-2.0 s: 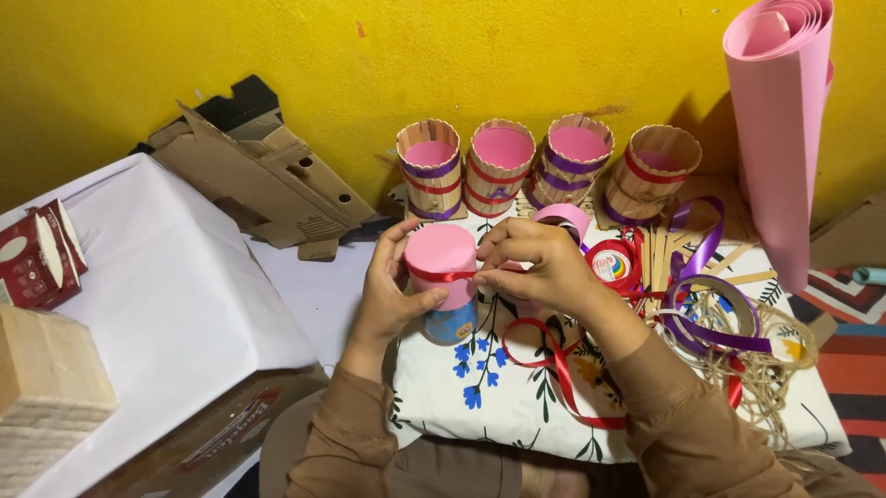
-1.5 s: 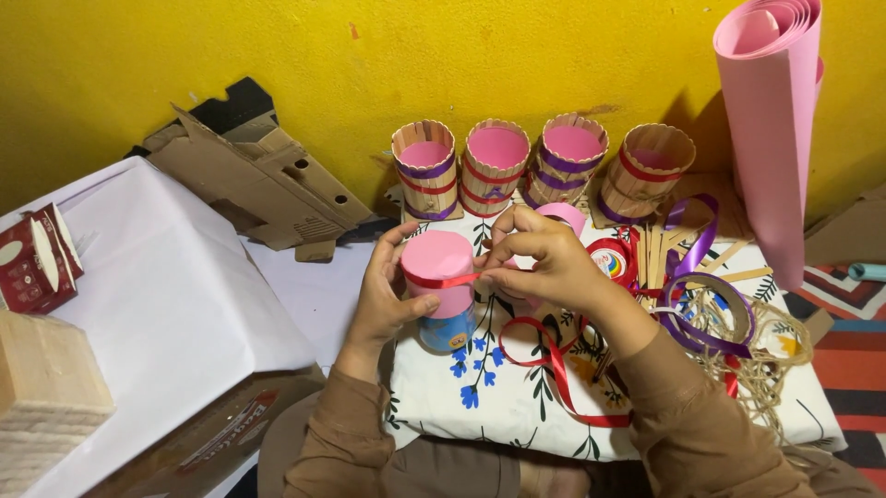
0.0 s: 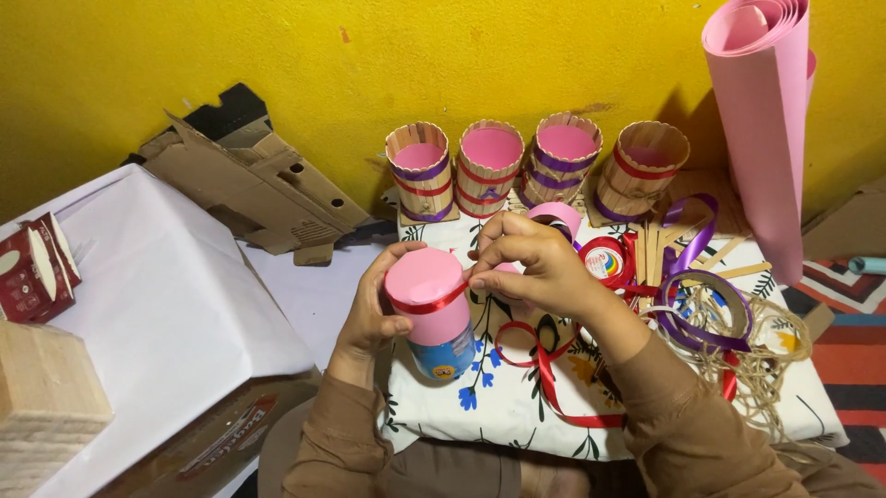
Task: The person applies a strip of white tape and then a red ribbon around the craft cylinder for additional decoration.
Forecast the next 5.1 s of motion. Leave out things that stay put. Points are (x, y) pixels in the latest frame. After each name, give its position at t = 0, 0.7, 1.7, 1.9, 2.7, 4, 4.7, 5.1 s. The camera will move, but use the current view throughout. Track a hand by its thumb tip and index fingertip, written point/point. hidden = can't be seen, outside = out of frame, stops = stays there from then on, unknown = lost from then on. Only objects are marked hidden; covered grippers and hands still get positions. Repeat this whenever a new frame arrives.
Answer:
pink and blue craft cylinder: (432, 311) (431, 317) (433, 295) (444, 285) (429, 272) (432, 297) (427, 310) (426, 315)
red satin ribbon: (464, 285) (460, 301) (448, 279) (443, 277) (456, 283) (464, 288) (467, 291) (469, 293)
left hand: (413, 334)/(422, 246) (408, 343)/(423, 237) (406, 298)/(409, 225) (418, 298)/(396, 224) (451, 297)/(359, 223) (444, 325)/(379, 219) (431, 340)/(386, 224) (427, 349)/(395, 226)
right hand: (470, 282)/(477, 278) (465, 296)/(475, 288) (456, 277)/(470, 280) (452, 273)/(467, 278) (474, 289)/(485, 292) (476, 283)/(489, 284) (480, 285)/(485, 284) (483, 284)/(488, 283)

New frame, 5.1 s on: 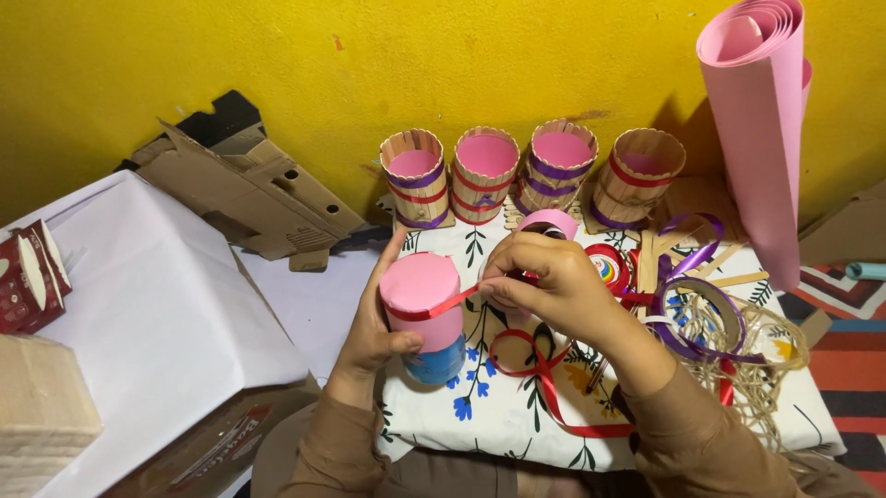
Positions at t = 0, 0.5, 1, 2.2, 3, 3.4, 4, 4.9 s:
pink and blue craft cylinder: (425, 315) (428, 327) (424, 336) (436, 313) (429, 322) (429, 324) (429, 331) (432, 314)
red satin ribbon: (468, 293) (461, 309) (456, 320) (448, 329) (463, 331) (461, 332) (464, 331) (464, 302)
left hand: (426, 349)/(393, 227) (420, 369)/(419, 245) (405, 376)/(432, 284) (445, 358)/(435, 267) (426, 365)/(432, 275) (424, 366)/(436, 277) (418, 375)/(441, 286) (420, 343)/(447, 260)
right hand: (482, 285)/(487, 283) (470, 297)/(476, 295) (464, 313)/(470, 311) (463, 319)/(468, 318) (484, 329)/(487, 327) (480, 325)/(483, 326) (483, 318)/(486, 318) (474, 288)/(481, 289)

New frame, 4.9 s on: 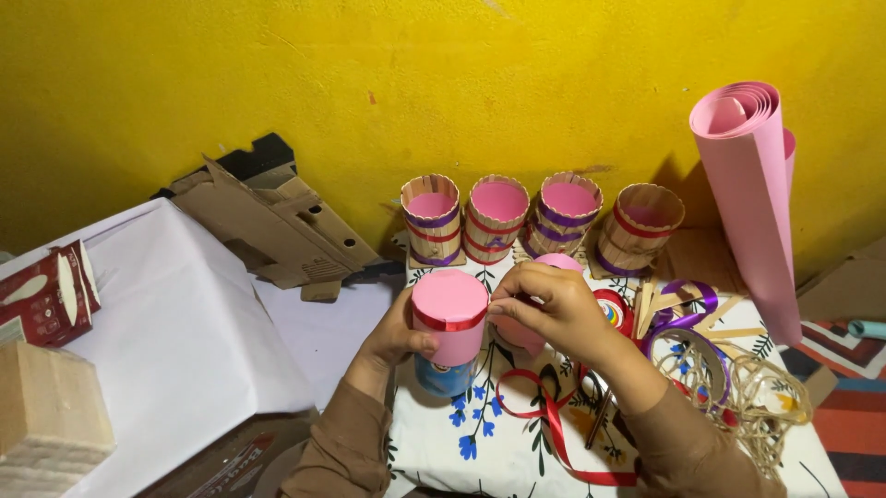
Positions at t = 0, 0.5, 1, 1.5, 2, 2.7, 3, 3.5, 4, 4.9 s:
pink and blue craft cylinder: (448, 329) (445, 326) (465, 299) (442, 308) (442, 331) (452, 307) (449, 289) (439, 286) (439, 286) (433, 300)
red satin ribbon: (482, 315) (482, 321) (489, 314) (499, 297) (499, 297) (499, 297) (499, 297) (499, 297) (496, 289) (491, 271)
black-handled scissors: (592, 387) (592, 387) (592, 387) (592, 387) (535, 324) (547, 324) (576, 333) (567, 337) (514, 398) (473, 322)
left hand: (437, 355)/(464, 281) (444, 363)/(470, 280) (475, 345)/(457, 258) (460, 314)/(418, 242) (468, 314)/(437, 254) (475, 306)/(466, 253) (474, 305)/(468, 257) (456, 298)/(467, 296) (460, 304)/(482, 301) (433, 279)/(466, 267)
right hand: (489, 305)/(495, 306) (491, 316)/(497, 314) (494, 311)/(501, 310) (545, 366)/(537, 352) (539, 350)/(549, 331) (544, 350)/(559, 339) (589, 369)/(591, 347) (588, 383)/(565, 355) (509, 435)/(509, 407) (482, 359)/(482, 320)

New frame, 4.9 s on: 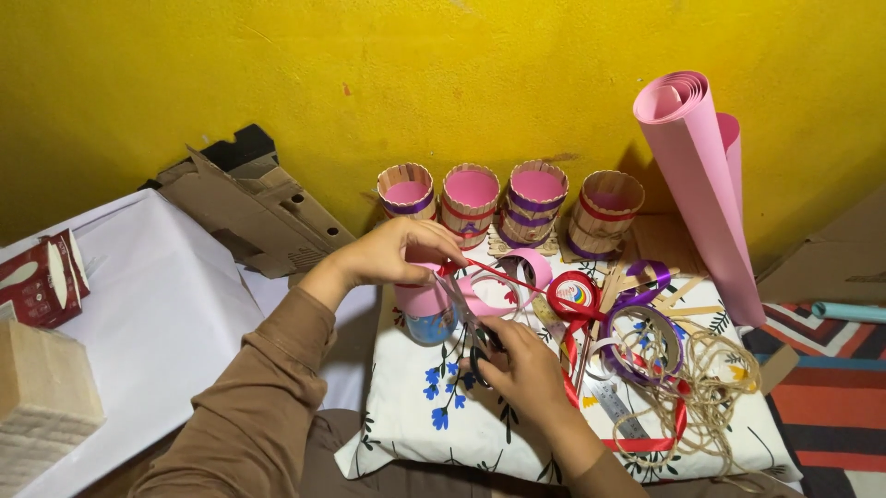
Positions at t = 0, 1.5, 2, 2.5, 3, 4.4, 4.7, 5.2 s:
pink and blue craft cylinder: (426, 304) (421, 314) (443, 287) (462, 285) (440, 295) (401, 293) (379, 304) (424, 329)
red satin ribbon: (489, 270) (498, 275) (513, 396) stops
black-handled scissors: (471, 324) (466, 317) (555, 377) (561, 369) (556, 395) (565, 338) (553, 323) (529, 283)
left hand: (429, 278)/(463, 265) (438, 289)/(476, 266) (457, 289)/(476, 243) (478, 306)/(484, 229) (459, 271)/(451, 230) (456, 313)/(414, 245) (425, 303)/(401, 252) (425, 329)/(415, 259)
right hand: (480, 360)/(480, 320) (475, 353)/(479, 318) (567, 419)/(572, 380) (561, 402)/(578, 369) (542, 429)/(553, 389) (579, 381)/(597, 339) (555, 355)/(566, 314) (502, 383)/(525, 306)

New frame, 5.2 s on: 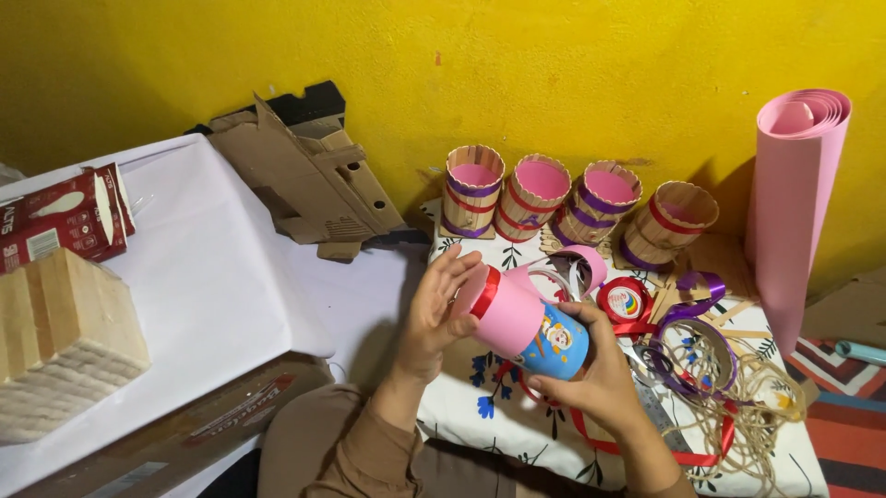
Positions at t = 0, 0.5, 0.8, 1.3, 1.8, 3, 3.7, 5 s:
pink and blue craft cylinder: (521, 324) (528, 330) (524, 341) (524, 350) (524, 353) (542, 343) (537, 345) (465, 293)
left hand: (474, 320)/(459, 246) (505, 374)/(488, 272) (530, 394)/(518, 298) (524, 384)/(519, 315) (522, 384)/(522, 319) (522, 356)/(517, 311) (518, 369)/(511, 314) (469, 293)/(458, 272)
right hand: (530, 384)/(560, 309) (571, 348)/(577, 294) (558, 334)/(570, 289) (554, 342)/(564, 306) (553, 352)/(566, 310) (593, 347)/(589, 304) (579, 335)/(580, 290) (494, 354)/(510, 307)

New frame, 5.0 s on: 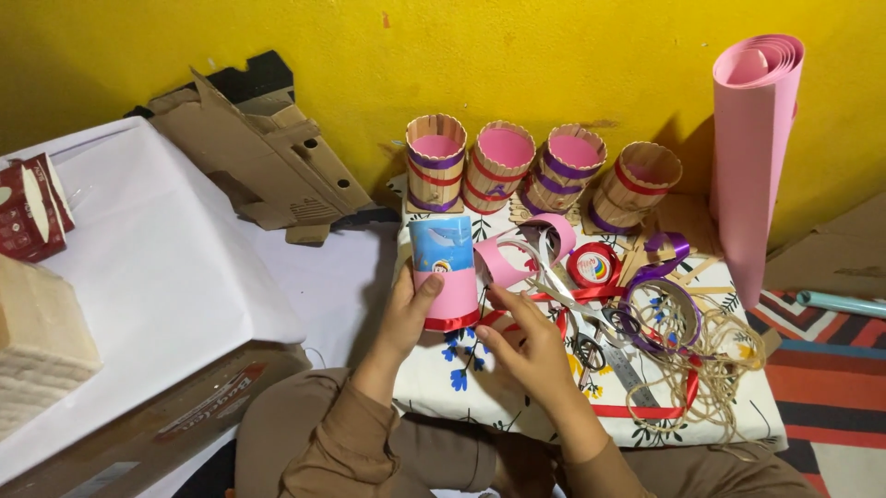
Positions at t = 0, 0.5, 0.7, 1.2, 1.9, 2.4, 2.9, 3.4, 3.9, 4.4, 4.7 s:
pink and blue craft cylinder: (446, 273) (459, 282) (461, 286) (456, 282) (451, 273) (452, 272) (440, 266) (446, 265) (434, 257) (452, 266) (464, 261)
left hand: (448, 272)/(437, 251) (488, 339)/(429, 249) (489, 344)/(437, 252) (474, 337)/(441, 256) (429, 267)/(429, 240) (466, 284)/(426, 240) (464, 275)/(429, 250) (459, 277)/(407, 242) (423, 263)/(414, 243) (468, 288)/(405, 236) (481, 303)/(416, 223)
right hand: (478, 333)/(493, 284) (467, 334)/(493, 277) (465, 337)/(479, 283) (471, 334)/(483, 286) (481, 305)/(480, 277) (484, 303)/(485, 279) (545, 284)/(551, 264) (513, 305)/(509, 287) (485, 313)/(486, 311) (613, 296)/(613, 273) (631, 316)/(638, 300)

